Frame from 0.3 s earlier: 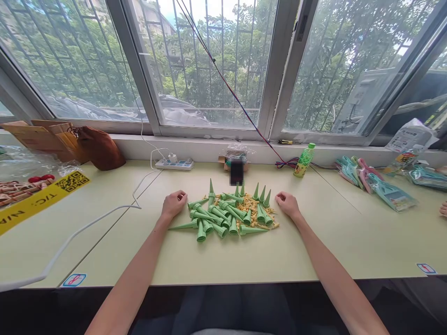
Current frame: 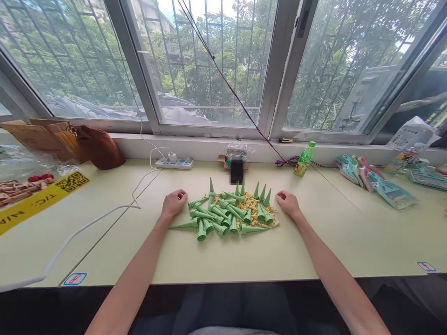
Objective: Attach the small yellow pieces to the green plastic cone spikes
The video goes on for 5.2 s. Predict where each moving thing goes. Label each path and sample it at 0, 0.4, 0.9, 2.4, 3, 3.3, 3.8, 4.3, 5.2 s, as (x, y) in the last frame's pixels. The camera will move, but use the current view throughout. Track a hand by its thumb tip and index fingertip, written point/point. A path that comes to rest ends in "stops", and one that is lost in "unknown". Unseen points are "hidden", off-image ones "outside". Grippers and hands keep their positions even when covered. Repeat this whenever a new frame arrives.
green plastic cone: (267, 197) (267, 197) (267, 197) (268, 196) (275, 193) (277, 191) (279, 190) (250, 187) (240, 199)
left hand: (186, 195)/(187, 197) (187, 195)/(187, 197) (186, 195)/(187, 197) (187, 195)/(187, 197) (186, 193)/(187, 195) (186, 192)/(187, 195) (185, 189)/(186, 195) (204, 183)/(209, 185) (243, 204)/(245, 197)
right hand: (277, 196)/(277, 198) (277, 196)/(276, 198) (277, 197)/(276, 198) (266, 197)/(269, 200) (273, 191)/(278, 199) (276, 189)/(278, 196) (278, 188)/(279, 195) (248, 189)/(250, 195) (245, 196)/(246, 206)

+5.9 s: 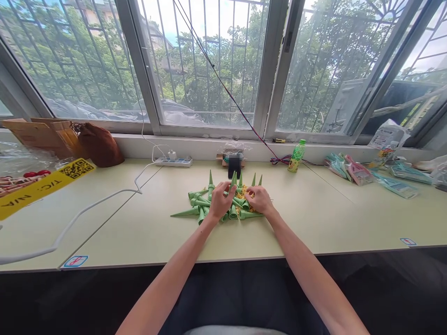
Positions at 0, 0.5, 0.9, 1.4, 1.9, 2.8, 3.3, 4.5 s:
left hand: (236, 187)/(235, 188) (233, 184)/(233, 189) (234, 184)/(232, 190) (232, 183)/(232, 188) (231, 182)/(232, 185) (233, 185)/(232, 189) (238, 195)/(236, 187) (241, 196)/(237, 190)
right hand: (247, 194)/(246, 195) (248, 193)/(248, 197) (244, 188)/(239, 188) (239, 190)/(234, 190) (242, 189)/(236, 188) (237, 191)/(234, 190) (240, 190)/(237, 188) (241, 189)/(239, 191)

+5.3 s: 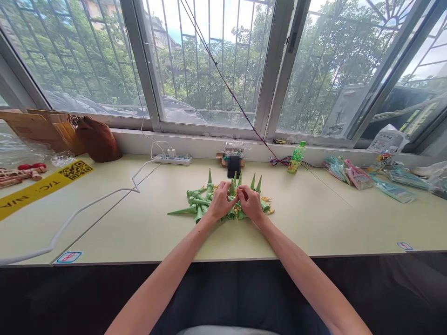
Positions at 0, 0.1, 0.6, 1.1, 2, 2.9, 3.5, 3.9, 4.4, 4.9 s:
left hand: (238, 195)/(236, 188) (238, 195)/(236, 188) (237, 195)/(236, 188) (237, 196)/(237, 188) (238, 196)/(238, 186) (239, 193)/(237, 184) (229, 184)/(231, 183) (234, 185)/(232, 184) (235, 188)/(234, 183) (236, 189)/(236, 179)

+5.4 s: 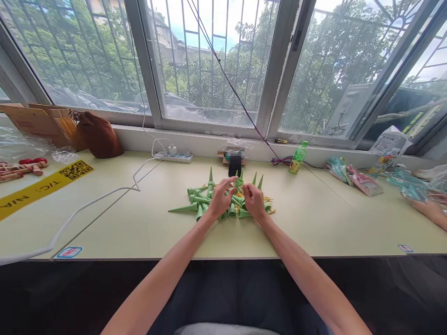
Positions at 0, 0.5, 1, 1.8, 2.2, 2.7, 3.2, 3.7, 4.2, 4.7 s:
left hand: (236, 187)/(239, 178) (239, 189)/(239, 179) (241, 194)/(238, 183) (239, 196)/(236, 185) (239, 194)/(238, 183) (238, 195)/(238, 183) (239, 195)/(240, 182) (239, 195)/(239, 180) (235, 195)/(239, 180) (236, 197)/(240, 182)

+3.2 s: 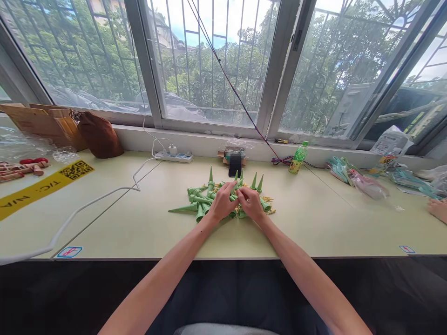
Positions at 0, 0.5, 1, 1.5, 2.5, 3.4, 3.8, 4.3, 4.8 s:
green plastic cone: (237, 185) (237, 184) (239, 183) (239, 183) (229, 177) (233, 181) stops
left hand: (239, 195)/(240, 182) (239, 195)/(239, 180) (235, 195)/(239, 180) (236, 197)/(240, 182) (228, 188)/(229, 176) (233, 190)/(233, 179) (235, 191)/(234, 180) (234, 195)/(235, 181) (230, 191)/(236, 184)
right hand: (238, 191)/(239, 199) (239, 191)/(242, 200) (238, 192)/(238, 200) (237, 192)/(239, 200) (229, 185)/(230, 193) (233, 188)/(237, 197) (234, 188)/(235, 195) (235, 186)/(236, 192) (240, 181)/(242, 191)

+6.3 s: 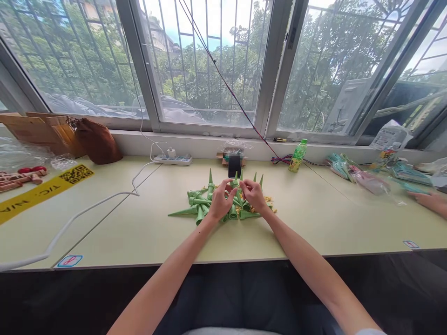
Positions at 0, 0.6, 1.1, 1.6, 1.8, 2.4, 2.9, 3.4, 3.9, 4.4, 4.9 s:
left hand: (237, 189)/(235, 181) (237, 190)/(238, 182) (237, 190)/(238, 180) (231, 184)/(232, 182) (232, 185)/(235, 191) (236, 187)/(237, 183) (238, 190)/(242, 182) (237, 189)/(241, 181) (233, 185)/(237, 188) (236, 187)/(237, 187) (237, 190)/(238, 184)

